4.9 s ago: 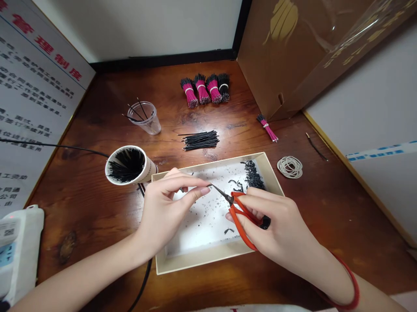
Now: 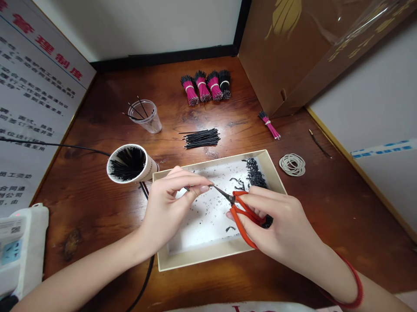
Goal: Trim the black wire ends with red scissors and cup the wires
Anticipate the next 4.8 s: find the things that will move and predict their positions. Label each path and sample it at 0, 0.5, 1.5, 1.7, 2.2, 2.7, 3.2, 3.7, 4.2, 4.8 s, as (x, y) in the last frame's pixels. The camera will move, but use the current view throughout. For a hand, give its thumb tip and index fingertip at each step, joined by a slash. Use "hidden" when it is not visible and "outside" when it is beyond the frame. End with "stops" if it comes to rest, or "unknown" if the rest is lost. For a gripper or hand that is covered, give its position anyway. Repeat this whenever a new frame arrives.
right hand: (235, 207)/(244, 222) (235, 207)/(252, 226) (236, 207)/(240, 219) (237, 207)/(247, 224) (234, 207)/(247, 223) (237, 207)/(244, 221) (236, 207)/(252, 225) (236, 208)/(245, 223) stops

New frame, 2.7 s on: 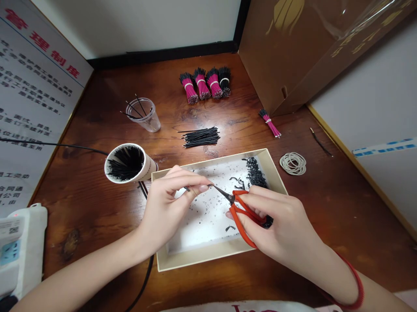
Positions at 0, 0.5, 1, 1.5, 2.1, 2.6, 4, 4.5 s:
right hand: (237, 206)/(244, 221) (235, 207)/(252, 225) (235, 208)/(245, 223) (237, 207)/(248, 224) (235, 207)/(247, 224) (236, 207)/(241, 221) (236, 207)/(246, 222) (237, 207)/(241, 219)

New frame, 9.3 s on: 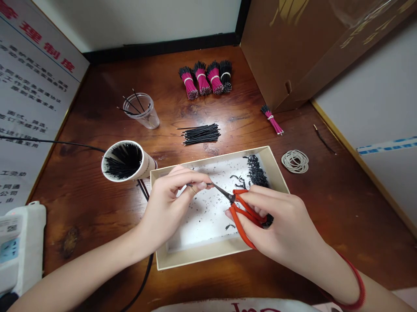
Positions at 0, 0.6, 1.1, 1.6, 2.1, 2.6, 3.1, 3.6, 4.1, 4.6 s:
red-handled scissors: (239, 207) (239, 207) (244, 204) (241, 200) (252, 200) (250, 198) (251, 196) (258, 192) stops
short black wire: (209, 183) (210, 184) (209, 180) (205, 183) (203, 180) (220, 195) (224, 214) (211, 215) (210, 207) (208, 214)
left hand: (204, 181)/(214, 186) (204, 181)/(214, 187) (207, 181)/(211, 185) (212, 182)/(203, 187) (211, 184)/(202, 184) (221, 195)/(218, 201) (223, 210)/(227, 217) (223, 202)/(221, 203) (220, 195)/(224, 199) (223, 196)/(220, 201)
right hand: (235, 205)/(250, 224) (235, 206)/(248, 224) (238, 201)/(253, 222) (243, 198)/(242, 200) (253, 201)/(251, 206) (223, 195)/(233, 195) (220, 217)/(230, 202) (221, 205)/(226, 194) (228, 197)/(225, 190) (227, 200)/(223, 189)

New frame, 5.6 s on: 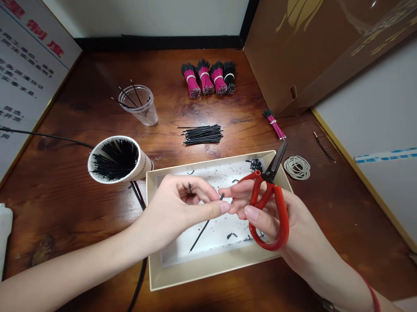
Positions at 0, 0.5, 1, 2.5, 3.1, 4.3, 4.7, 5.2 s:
red-handled scissors: (268, 196) (220, 190) (329, 172) (246, 207) stops
short black wire: (206, 224) (196, 236) hidden hidden hidden hidden hidden hidden
short black wire: (190, 187) (194, 194) (240, 195) (213, 179) stops
left hand: (231, 215)/(219, 209) (224, 221)/(209, 218) (211, 177)/(205, 185) (212, 181)/(215, 179) (212, 183)/(215, 182) stops
right hand: (237, 210)/(232, 194) (208, 195)/(208, 198) (263, 178)/(277, 176) (245, 206)/(257, 225) (246, 205)/(257, 230) (243, 209)/(255, 228) (244, 208)/(256, 228) (241, 208)/(250, 225)

